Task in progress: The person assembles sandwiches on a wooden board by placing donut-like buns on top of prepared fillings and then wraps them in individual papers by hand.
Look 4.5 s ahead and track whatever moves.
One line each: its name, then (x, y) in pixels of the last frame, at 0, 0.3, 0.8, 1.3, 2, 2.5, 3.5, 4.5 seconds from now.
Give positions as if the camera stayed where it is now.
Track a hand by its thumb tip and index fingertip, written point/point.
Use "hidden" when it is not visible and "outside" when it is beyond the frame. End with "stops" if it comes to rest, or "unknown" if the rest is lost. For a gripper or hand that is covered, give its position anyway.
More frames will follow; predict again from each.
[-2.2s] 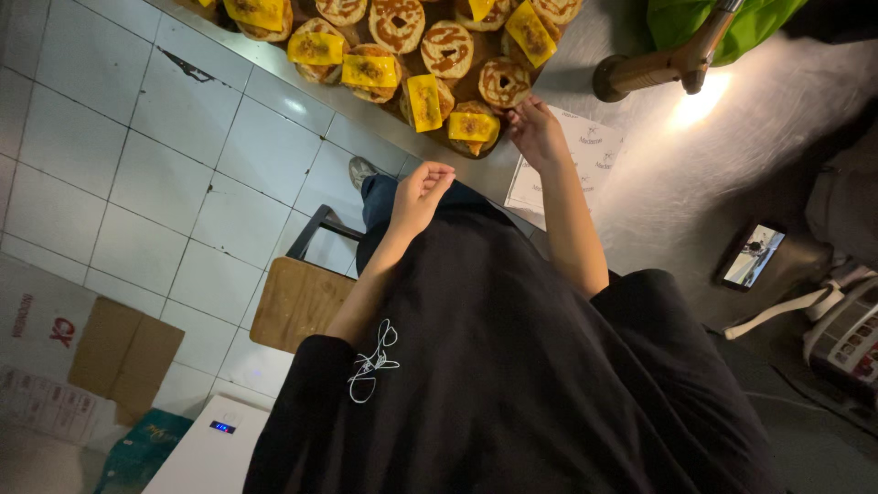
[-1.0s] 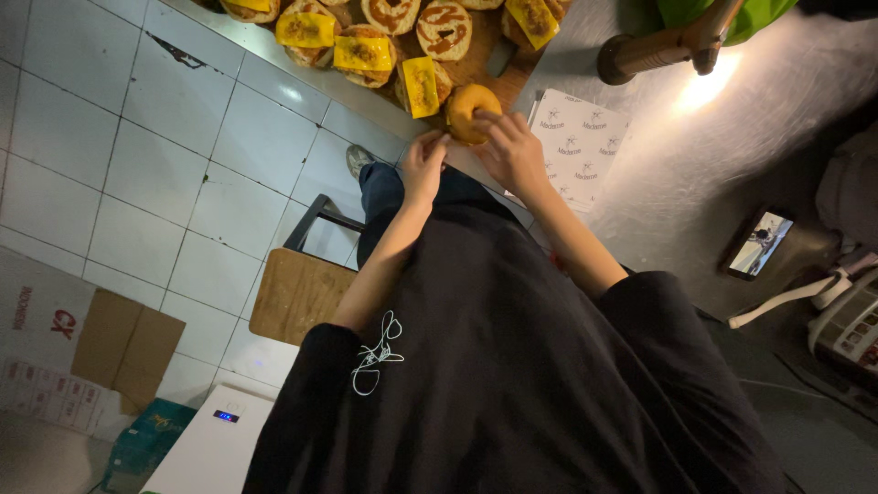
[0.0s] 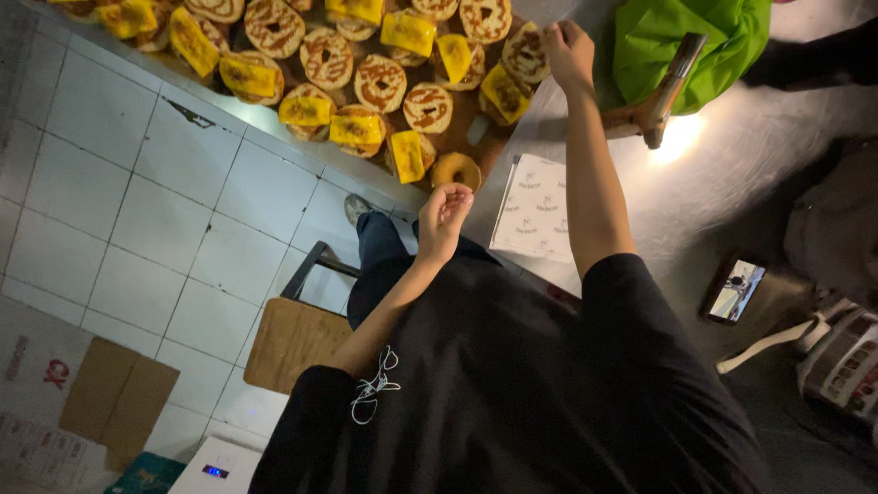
donut bun top half: (527, 52) (536, 54) (511, 73) (461, 83) stops
donut bun top half: (486, 16) (486, 16) (486, 16) (486, 16) (448, 30) (428, 23) (410, 45) (410, 45)
donut bun top half: (428, 107) (428, 107) (428, 107) (428, 107) (428, 107) (428, 107) (428, 107) (401, 106)
left hand: (468, 198)/(467, 193) (455, 190)/(455, 187) (461, 182)/(462, 180) (416, 170)/(417, 163) (361, 103)/(366, 104) (355, 103)/(359, 102) (353, 135)/(358, 135) (361, 182)/(367, 183)
right hand: (554, 25)/(554, 28) (561, 43)/(557, 48) (508, 102)/(513, 80) (499, 73)/(506, 60) (473, 18)/(473, 13) (441, 39)/(452, 26) (420, 94)/(427, 96) (427, 111)/(426, 104)

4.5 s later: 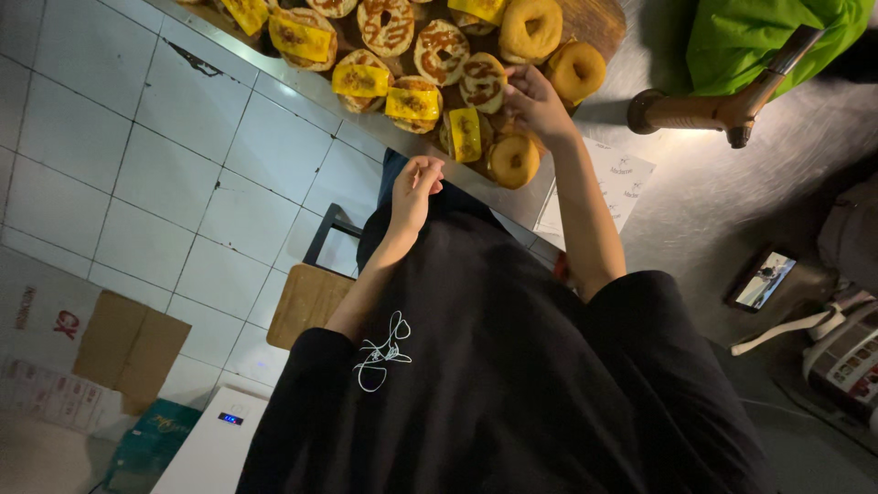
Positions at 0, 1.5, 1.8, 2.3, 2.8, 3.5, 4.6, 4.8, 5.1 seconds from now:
donut bun top half: (483, 82) (465, 133) stops
left hand: (435, 165)/(439, 166) (437, 133)/(440, 119) (422, 104)/(426, 91) (426, 87)/(433, 76) (426, 92)/(431, 82) (431, 88)/(437, 78) (406, 131)/(397, 125) stops
right hand: (508, 88)/(507, 79) outside outside outside outside (472, 4)/outside (476, 45)/(481, 33) (469, 43)/(461, 51) (459, 40)/(459, 44)

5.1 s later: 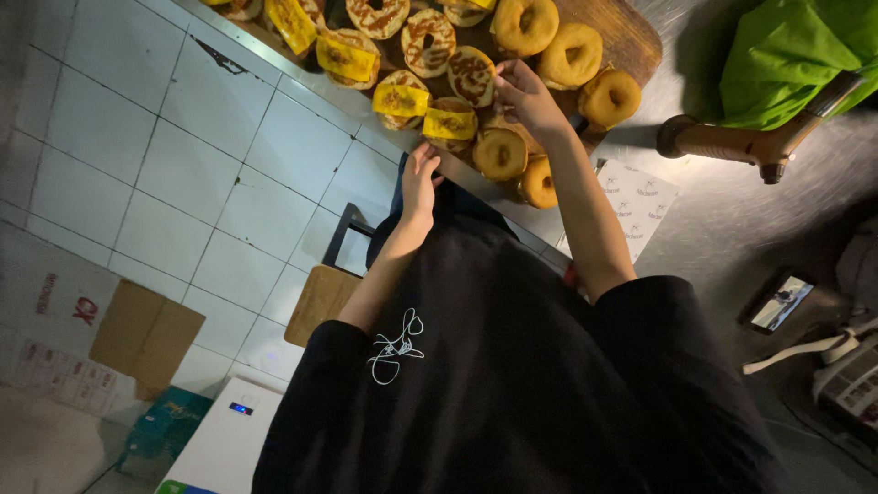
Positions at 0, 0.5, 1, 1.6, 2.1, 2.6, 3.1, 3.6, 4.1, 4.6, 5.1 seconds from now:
donut bun top half: (472, 75) (440, 109) stops
donut bun top half: (428, 43) (428, 43) (428, 43) (415, 36) (392, 44) (355, 88) (381, 93) (401, 91) stops
left hand: (433, 157)/(428, 143) (424, 144)/(426, 134) (428, 124)/(424, 119) (383, 140)/(378, 125) (374, 143)/(370, 127) (359, 131)/(363, 118) (353, 112)/(354, 106) (379, 75)/(375, 62) (383, 50)/(383, 44) (388, 49)/(387, 41) (382, 56)/(382, 49)
right hand: (497, 76)/(496, 79) (453, 139)/(451, 125) (438, 131)/(436, 83) (457, 39)/(456, 34) (422, 53)/(426, 36) (385, 104)/(376, 82) (434, 50)/(417, 30) outside outside outside outside

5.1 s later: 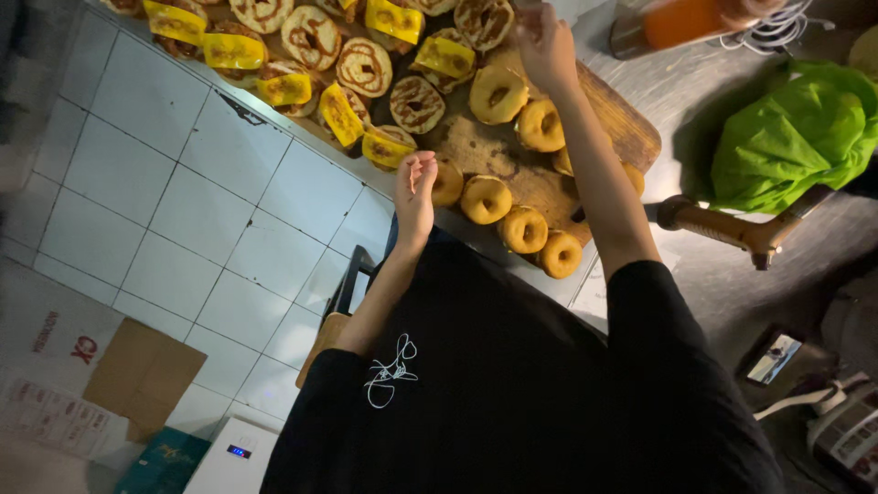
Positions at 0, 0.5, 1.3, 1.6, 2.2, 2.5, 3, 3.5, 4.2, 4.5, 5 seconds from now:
donut bun top half: (484, 19) (482, 18) (442, 51) (456, 66) stops
donut bun top half: (417, 104) (417, 104) (417, 104) (417, 104) (423, 112) (414, 119) (387, 157) (395, 154) stops
donut bun top half: (364, 67) (364, 67) (364, 67) (364, 67) (364, 67) (364, 67) (364, 67) (364, 67) (365, 80) (350, 101) (345, 124)
left hand: (431, 165)/(430, 158) (419, 166)/(419, 158) (379, 175)/(378, 167) (378, 183)/(374, 173) (380, 187)/(385, 177) (371, 186)/(381, 173) (372, 177)/(377, 168) (371, 177)/(374, 164) (342, 160)/(348, 152) (341, 159)/(346, 152) (344, 159)/(354, 153)
right hand: (517, 31)/(526, 12) (513, 15)/(505, 14) (440, 91)/(446, 73) (458, 120)/(466, 100) (452, 110)/(445, 114) (434, 121)/(439, 117) (388, 187)/(383, 172) (390, 96)/(399, 68) (388, 78)/(392, 74) (361, 122)/(367, 107) (326, 146)/(337, 88)

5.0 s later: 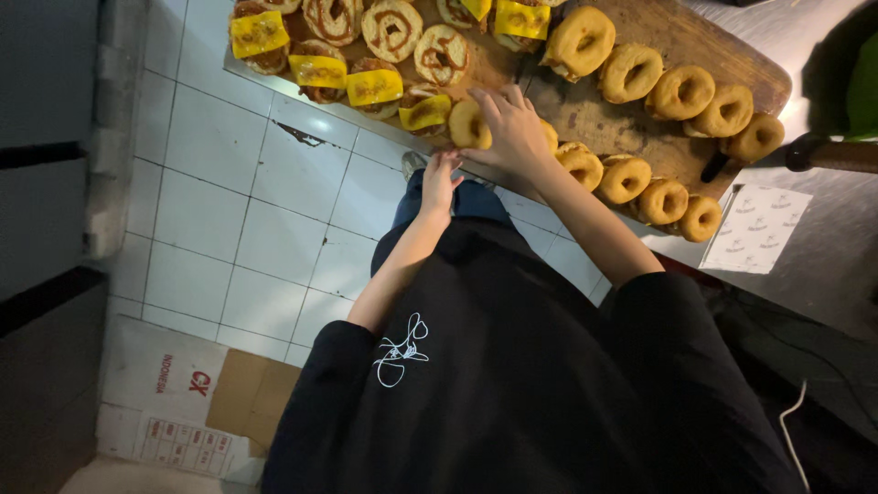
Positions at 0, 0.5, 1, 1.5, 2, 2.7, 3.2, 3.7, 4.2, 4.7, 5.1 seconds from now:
left hand: (448, 159)/(454, 150) (441, 153)/(441, 143) (487, 118)/(483, 110) (482, 99)/(479, 89) (477, 95)/(473, 86) (434, 88)/(434, 80) (382, 72)/(384, 64) (380, 76)/(380, 66) (381, 73)/(383, 65) (386, 84)/(387, 74) (382, 84)/(383, 75)
right hand: (464, 150)/(476, 88) (550, 22)/outside outside outside (522, 38)/(522, 0) outside outside outside (422, 28)/(423, 1) (436, 29)/(436, 5) (452, 10)/(458, 1)

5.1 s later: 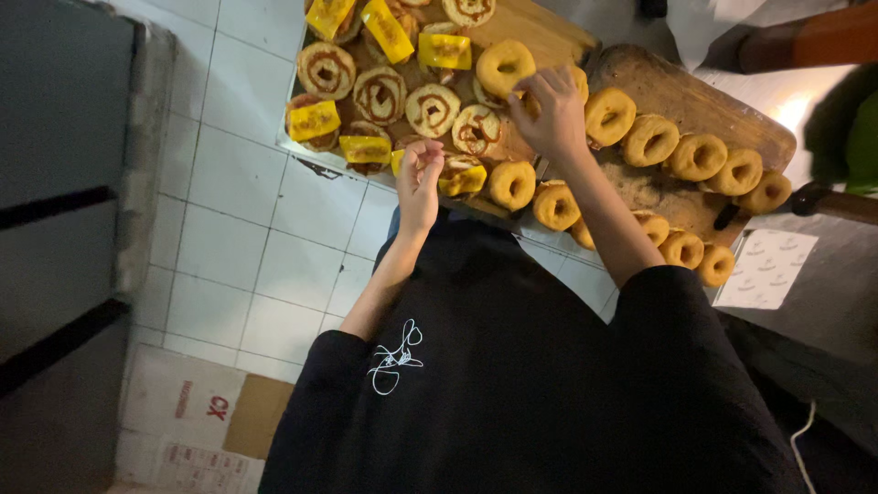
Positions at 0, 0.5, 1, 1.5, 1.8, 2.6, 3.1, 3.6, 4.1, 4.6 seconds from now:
donut bun top half: (476, 129) (476, 129) (511, 116) (500, 120) (500, 121) (499, 145) (518, 164) stops
donut bun top half: (432, 110) (432, 110) (432, 110) (432, 110) (432, 110) (432, 110) (432, 110) (477, 99) (458, 139) (467, 154)
left hand: (437, 159)/(438, 150) (473, 194)/(474, 187) (470, 200)/(467, 187) (469, 194)/(467, 182) (472, 193)/(469, 181) (455, 182)/(455, 170) (445, 189)/(442, 172) (442, 185)/(436, 169) (434, 183)/(431, 169) (443, 189)/(414, 175)
right hand: (511, 100)/(518, 92) (531, 128)/(540, 117) (531, 119)/(543, 102) (517, 117)/(526, 107) (514, 122)/(515, 105) (505, 175)/(505, 149) (501, 102)/(510, 67) (500, 89)/(498, 85) (466, 167)/(462, 139) (513, 81)/(524, 70)

